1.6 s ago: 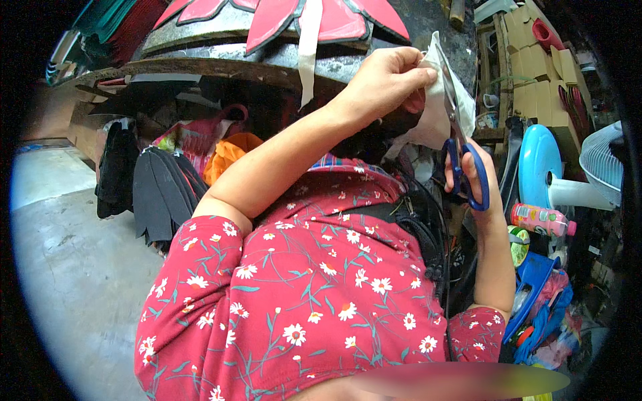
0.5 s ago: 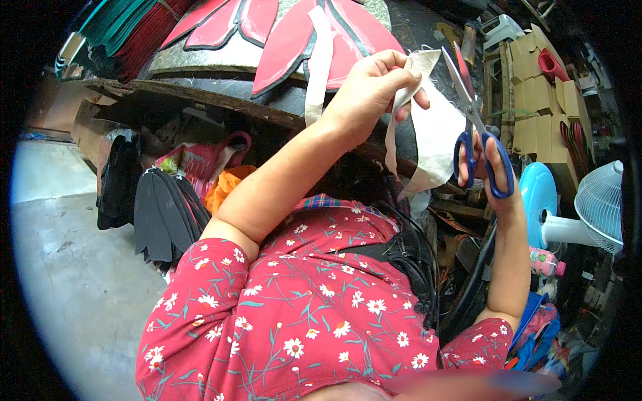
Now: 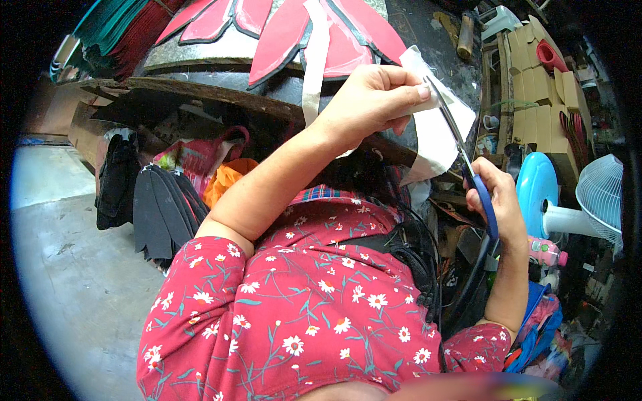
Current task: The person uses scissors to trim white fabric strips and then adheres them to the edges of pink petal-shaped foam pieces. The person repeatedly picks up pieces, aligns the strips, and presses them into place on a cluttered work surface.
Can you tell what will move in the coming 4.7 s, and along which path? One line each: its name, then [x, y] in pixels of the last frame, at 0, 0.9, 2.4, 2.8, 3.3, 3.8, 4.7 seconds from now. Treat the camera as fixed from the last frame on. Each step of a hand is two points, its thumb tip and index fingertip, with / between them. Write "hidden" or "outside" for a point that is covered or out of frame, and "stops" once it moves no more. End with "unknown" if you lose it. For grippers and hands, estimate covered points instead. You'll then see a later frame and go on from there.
blue-handled scissors: [463, 152] [481, 172] [464, 222] [460, 223] [459, 220] [458, 220] [454, 218]
triangular white fabric piece: [439, 125] [439, 115] [461, 123] [461, 119] [468, 120] [460, 116] [452, 122]
white fabric strip: [414, 68] [358, 74] [330, 95] stops
left hand: [428, 88]/[428, 99] outside [457, 162]/[472, 103] [452, 169]/[465, 98] [457, 181]/[465, 101] [450, 171]/[454, 88] [454, 161]/[453, 97]
right hand: [460, 191]/[469, 185] [475, 194]/[480, 204] [459, 256]/[451, 246] [455, 257]/[448, 251] [450, 251]/[448, 249] [452, 256]/[445, 249] [446, 252]/[444, 249]

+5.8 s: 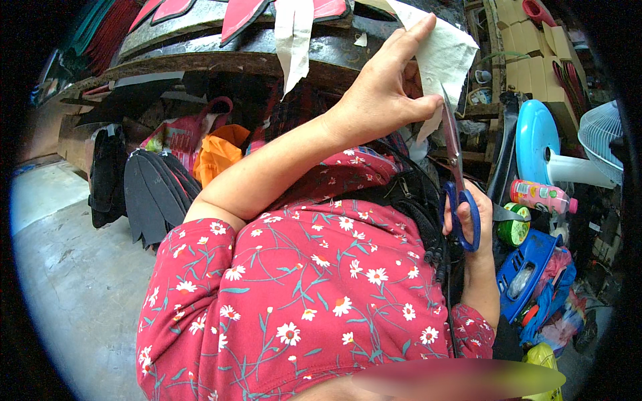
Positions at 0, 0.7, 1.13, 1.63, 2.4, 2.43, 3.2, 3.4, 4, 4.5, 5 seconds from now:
blue-handled scissors: [456, 163] [458, 160] [455, 156] [452, 147] [446, 132] [446, 131] [440, 83] [438, 82] [443, 84] [447, 93] [448, 93]
triangular white fabric piece: [446, 55] [449, 65] [456, 66] [436, 56] [427, 49] [427, 48] [415, 22] [413, 25] [418, 35] [415, 40] [419, 45]
left hand: [439, 105]/[430, 17] [440, 100]/[435, 34] [439, 110]/[438, 38] [437, 109]/[430, 35] [426, 91]/[412, 21] [426, 90]/[410, 21] [419, 45]/outside [407, 32]/outside [414, 44]/outside [392, 11]/[383, 6] [389, 12]/[399, 24]
right hand: [460, 206]/[448, 205] [457, 197]/[449, 198] [459, 193]/[449, 198] [456, 183]/[444, 188] [457, 155]/[442, 170] [457, 154]/[442, 169] [453, 103]/[440, 124] [449, 102]/[440, 124] [455, 112]/[448, 133] [441, 126]/[454, 132] [455, 125]/[455, 137]

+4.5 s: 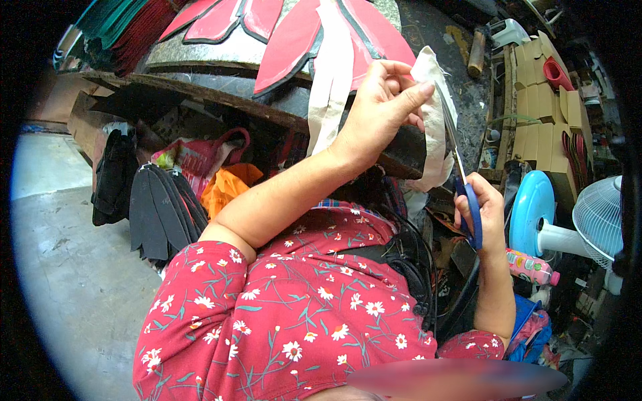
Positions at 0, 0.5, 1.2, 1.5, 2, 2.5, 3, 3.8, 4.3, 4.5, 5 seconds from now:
blue-handled scissors: [459, 163] [460, 166] [463, 167] [463, 164] [454, 141] [436, 142] [428, 172] [471, 100] [537, 149] [541, 158] [511, 154]
triangular white fabric piece: [441, 108] [444, 115] [449, 125] [449, 126] [453, 131] [422, 105] [422, 105] [435, 114] [478, 157] [468, 190] [443, 143]
white fabric strip: [433, 135] [435, 139] [429, 140] [428, 142] [423, 136] [362, 74] [360, 126] [358, 123] [358, 85] stops
left hand: [430, 86]/[420, 72] [427, 87]/[431, 97] [425, 87]/[427, 104] [428, 89]/[430, 106] [424, 79]/[423, 100] outside [360, 90]/[389, 85] [348, 102]/[363, 96] [386, 108]/[409, 92] [444, 167]/[437, 155] [425, 136]/[447, 126]
right hand: [448, 194]/[459, 200] [462, 199]/[459, 205] [459, 195]/[460, 199] [455, 192]/[459, 193] [452, 159]/[454, 173] [431, 163]/[443, 176] [425, 200]/[451, 203] [449, 126]/[465, 115] [497, 167]/[509, 155] [498, 188]/[506, 163] [477, 182]/[482, 174]

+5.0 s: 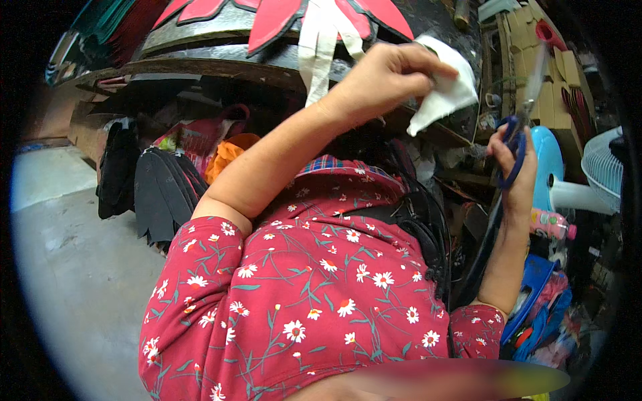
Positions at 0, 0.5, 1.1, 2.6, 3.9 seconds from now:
blue-handled scissors: [526, 108] [465, 172] [476, 179] [485, 173] [488, 178]
triangular white fabric piece: [447, 85] [460, 69] [475, 67] [487, 69] [473, 70]
left hand: [432, 89]/[454, 78] [449, 115]/[459, 68] [464, 124]/[463, 48] [476, 147]/[478, 63] [473, 130]/[468, 48]
right hand: [494, 138]/[499, 131] [460, 205]/[455, 203] [473, 217]/[463, 214] [489, 211]/[469, 208] [495, 218]/[473, 217]

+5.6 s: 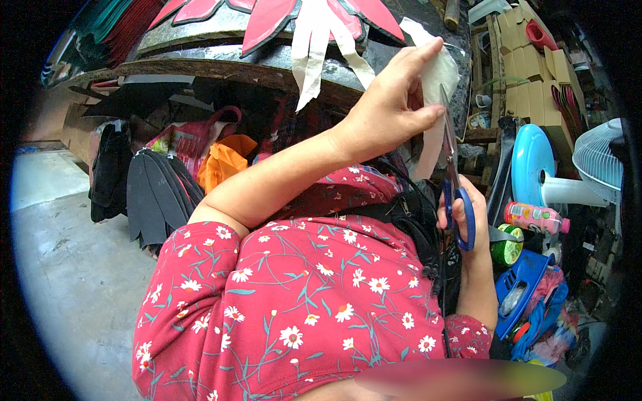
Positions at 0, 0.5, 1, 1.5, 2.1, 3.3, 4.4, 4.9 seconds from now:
blue-handled scissors: [451, 162] [450, 154] [454, 138] [466, 83] [475, 67] [466, 166] [474, 133] [486, 122]
triangular white fabric piece: [439, 72] [435, 74] [438, 76] [451, 38] [431, 40] [431, 40] [431, 40] [424, 41]
white fabric strip: [431, 145] [427, 135] [431, 133] [441, 88] [408, 53] [431, 145] [323, 65] [323, 65]
left hand: [439, 111]/[438, 41] [436, 100]/[426, 34] [442, 104]/[429, 31] [451, 60]/[431, 3] [410, 34]/[425, 13] [408, 161]/[461, 132] [332, 12]/outside [439, 108]/[451, 92]
right hand: [455, 200]/[443, 198] [453, 188]/[442, 190] [458, 169]/[444, 174] [470, 103]/[453, 112] [487, 80]/[465, 100] [457, 190]/[461, 187] [467, 159]/[479, 167] [471, 145]/[477, 149]

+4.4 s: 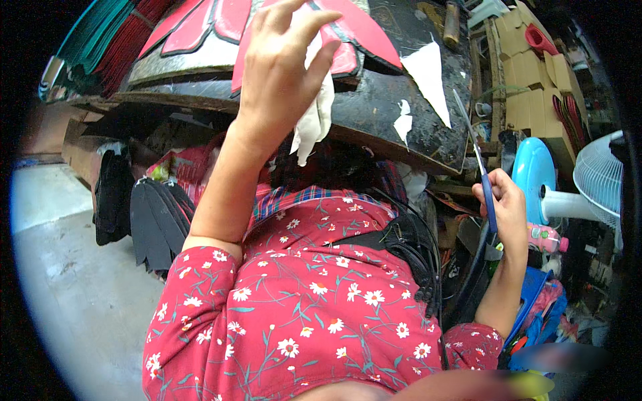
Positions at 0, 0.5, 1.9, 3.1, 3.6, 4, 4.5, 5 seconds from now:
blue-handled scissors: [478, 158] [490, 147] [516, 135] [455, 200] [456, 199] [451, 199] [454, 200] [456, 197]
triangular white fabric piece: [428, 76] [427, 69] [446, 128] [440, 97] [447, 101] [435, 109] [448, 123] [442, 119]
left hand: [333, 48]/[338, 15] [443, 137]/[455, 120] [448, 176]/[440, 155] [440, 155]/[441, 79] [443, 174]/[448, 84] [436, 141]/[432, 79] [445, 161]/[434, 75] [445, 163]/[437, 80]
right hand: [472, 186]/[484, 193] [475, 172]/[482, 175] [463, 163]/[478, 150] [451, 244]/[446, 237] [456, 242]/[445, 234] [451, 240]/[443, 230] [460, 248]/[438, 226] [462, 240]/[444, 232]

